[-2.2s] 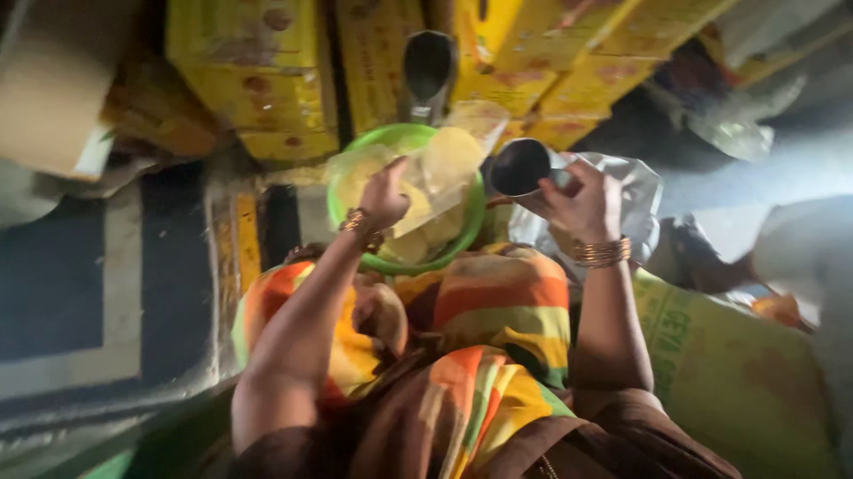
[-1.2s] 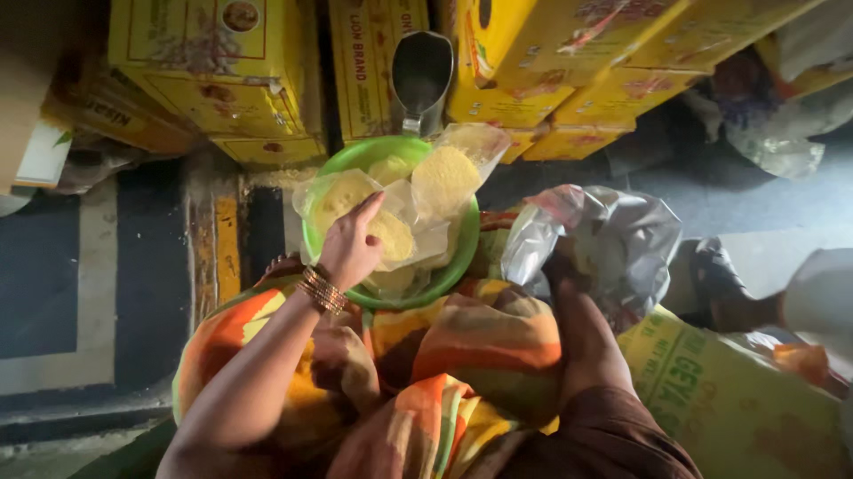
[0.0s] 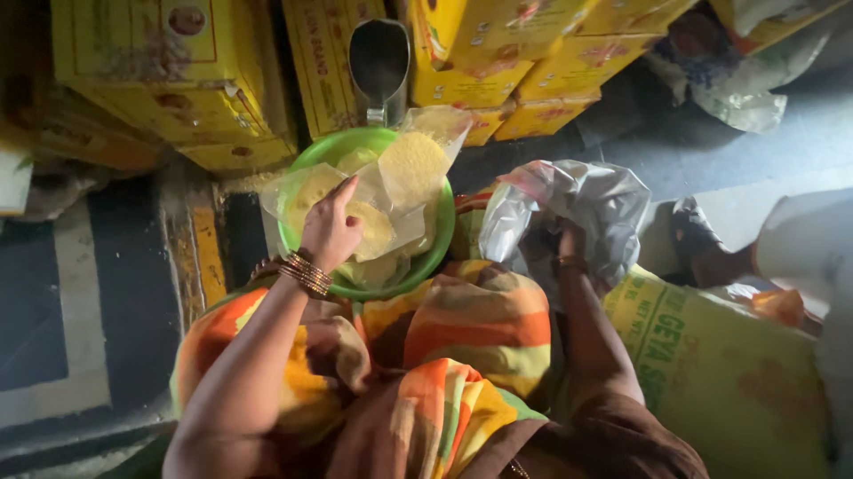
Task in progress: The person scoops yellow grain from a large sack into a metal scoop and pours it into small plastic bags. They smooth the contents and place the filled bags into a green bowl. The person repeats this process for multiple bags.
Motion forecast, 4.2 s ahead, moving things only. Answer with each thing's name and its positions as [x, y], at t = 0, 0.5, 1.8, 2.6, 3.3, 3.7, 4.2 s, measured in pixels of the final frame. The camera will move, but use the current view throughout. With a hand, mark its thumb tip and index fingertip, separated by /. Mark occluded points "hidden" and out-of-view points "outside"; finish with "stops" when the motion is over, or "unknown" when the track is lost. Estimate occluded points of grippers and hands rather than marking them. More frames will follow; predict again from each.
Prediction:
steel measuring cup with handle: hidden [567, 226] [413, 181] hidden hidden hidden hidden
small clear plastic grain bag: [378, 228] [377, 230] [373, 227] [364, 229] [313, 241] [338, 270] [339, 216]
left hand: [351, 215]/[353, 174] [350, 215]/[353, 175] [352, 214]/[350, 174] [346, 216]/[345, 172] [269, 168]/[247, 123] [322, 164]/[307, 119] [349, 123]/[340, 74]
right hand: [555, 214]/[552, 221] [615, 225]/[605, 234] [390, 232]/[403, 229] [440, 231]/[409, 203] [380, 235]/[384, 237] [391, 255]/[391, 261] [361, 234]/[365, 236]

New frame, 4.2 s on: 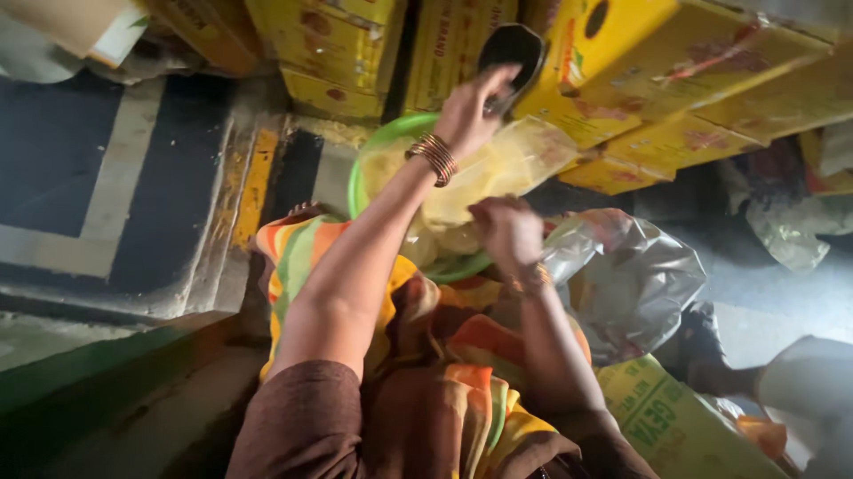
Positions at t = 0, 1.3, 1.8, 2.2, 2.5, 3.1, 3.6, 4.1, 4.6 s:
small clear plastic grain bag: [469, 186] [465, 150] [443, 129] [423, 114] [478, 155] [469, 161] stops
small clear plastic grain bag: hidden hidden hidden hidden hidden [449, 84] [467, 109] [490, 129] [517, 166]
left hand: [498, 108]/[517, 62] [461, 99]/[465, 75] [588, 94]/[627, 35] unknown
right hand: [475, 211]/[477, 214] [452, 196]/[462, 162] [454, 174]/[461, 161] [458, 187]/[460, 176] [459, 180]/[461, 177] [449, 200]/[479, 138] [524, 153]/[521, 145] [547, 149]/[544, 140] [567, 149]/[558, 148]

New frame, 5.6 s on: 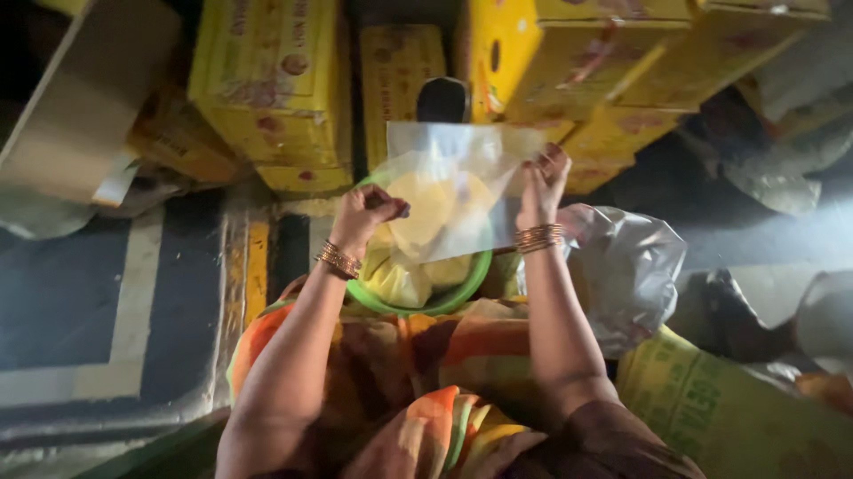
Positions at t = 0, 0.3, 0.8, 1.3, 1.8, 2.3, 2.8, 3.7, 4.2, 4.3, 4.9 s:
small clear plastic grain bag: [460, 186] [436, 224] [451, 212] [456, 224] [470, 220] [456, 220] [430, 266] [387, 343] [401, 362] [399, 356] [366, 382]
left hand: [398, 204]/[393, 202] [417, 210]/[421, 198] [450, 216]/[442, 213] [468, 214]/[455, 213] [469, 200]/[456, 198] [439, 198]/[431, 197] [307, 278]/[302, 279] [318, 346]/[311, 344] [352, 373]/[355, 341] [353, 365]/[350, 349] [328, 387]/[317, 350]
right hand: [527, 163]/[548, 147] [512, 165]/[518, 160] [483, 166]/[490, 159] [485, 181]/[496, 168] [531, 165]/[527, 157] [478, 236]/[483, 203] [727, 458]/[737, 452] [638, 414]/[608, 394] [607, 396]/[596, 382] [598, 393]/[594, 382] [563, 385]/[580, 369]

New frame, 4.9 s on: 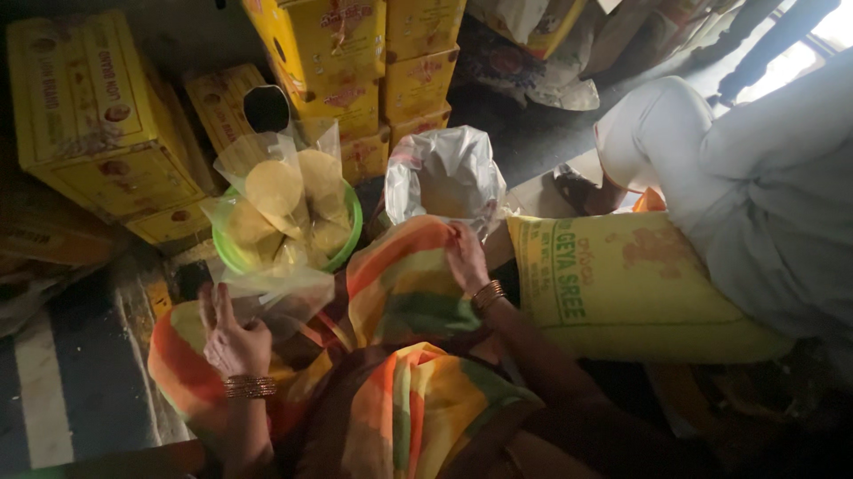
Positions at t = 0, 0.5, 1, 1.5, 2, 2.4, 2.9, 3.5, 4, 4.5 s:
small clear plastic grain bag: [283, 298] [295, 276] [299, 246] [296, 235] [289, 213] [399, 238] [362, 240] [302, 221] [336, 238] [335, 251]
left hand: [252, 316]/[224, 283] [261, 298]/[255, 268] [262, 271]/[258, 228] [268, 265]/[255, 215] [345, 260]/[353, 215] [433, 319]/[455, 292] [402, 302]/[417, 261] [311, 256]/[310, 208] [372, 293]/[388, 248] [356, 302]/[371, 246]
right hand: [447, 244]/[452, 226] [424, 255]/[431, 224] [425, 256]/[430, 225] [422, 257]/[428, 225] [368, 243]/[358, 217] [366, 209]/[377, 186] [346, 265]/[327, 234] [361, 266]/[360, 264] [322, 279]/[311, 219] [335, 289]/[315, 254]

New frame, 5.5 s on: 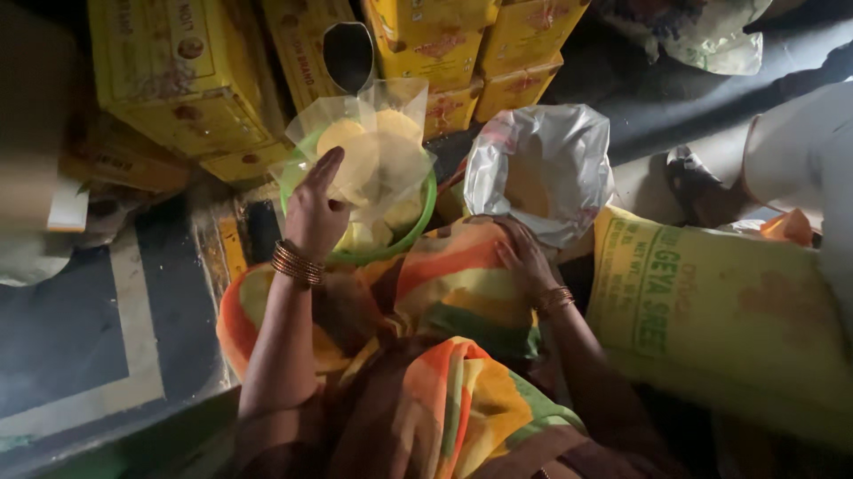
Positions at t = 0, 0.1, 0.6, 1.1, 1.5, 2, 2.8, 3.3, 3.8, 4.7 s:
small clear plastic grain bag: [382, 177] [380, 169] [370, 167] [372, 162] [379, 160] [364, 149] [362, 153] [364, 151] [364, 156] [364, 165]
left hand: [330, 203]/[338, 152] [331, 192]/[342, 142] [323, 189]/[342, 146] [329, 187]/[341, 135] [337, 193]/[351, 139] [313, 179]/[323, 127] [315, 174]/[324, 127] [314, 172]/[324, 123] [315, 181]/[323, 131] [323, 170]/[329, 134]
right hand: [499, 244]/[501, 220] [498, 232]/[495, 217] [509, 171]/[513, 168] [498, 177]/[505, 179] [491, 170]/[497, 173] [492, 170]/[498, 173] [492, 170]/[498, 174] [493, 170]/[498, 175] [492, 169]/[497, 175] [539, 164]/[540, 168]

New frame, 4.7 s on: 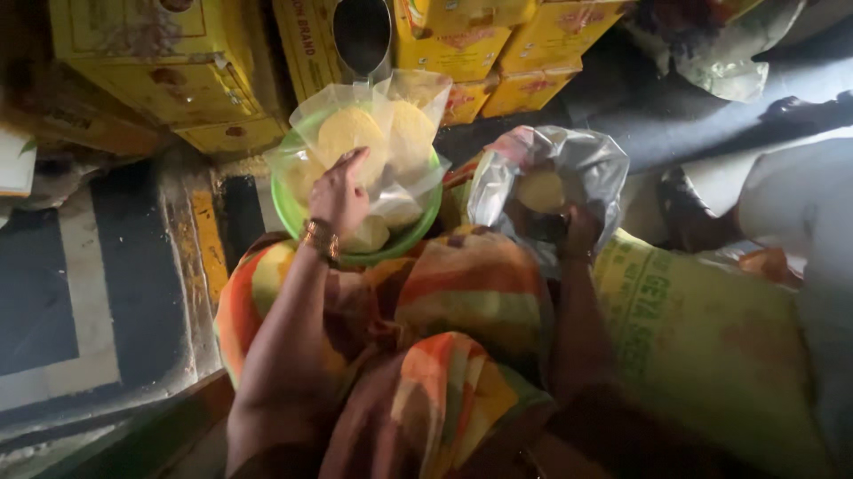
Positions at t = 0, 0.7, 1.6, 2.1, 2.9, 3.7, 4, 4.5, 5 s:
steel measuring cup with handle: [542, 204] [518, 196] [454, 178] [563, 227] hidden hidden hidden [557, 208] [519, 194]
small clear plastic grain bag: [397, 186] [427, 206] [402, 210] [388, 203] [385, 200] [385, 207] [378, 216] stops
left hand: [352, 186]/[365, 148] [395, 205]/[405, 168] [379, 201]/[389, 162] [367, 202]/[374, 161] [347, 206]/[357, 161] [349, 205]/[359, 161] [343, 198]/[350, 158] [347, 184]/[352, 151] [358, 196]/[360, 163]
right hand: [571, 200]/[571, 204] [573, 187]/[577, 188] [411, 218]/[425, 197] [545, 185]/[565, 173] [511, 195]/[527, 205] [481, 190]/[490, 194] [522, 197]/[526, 201] [599, 205]/[595, 202] [575, 189]/[581, 190]

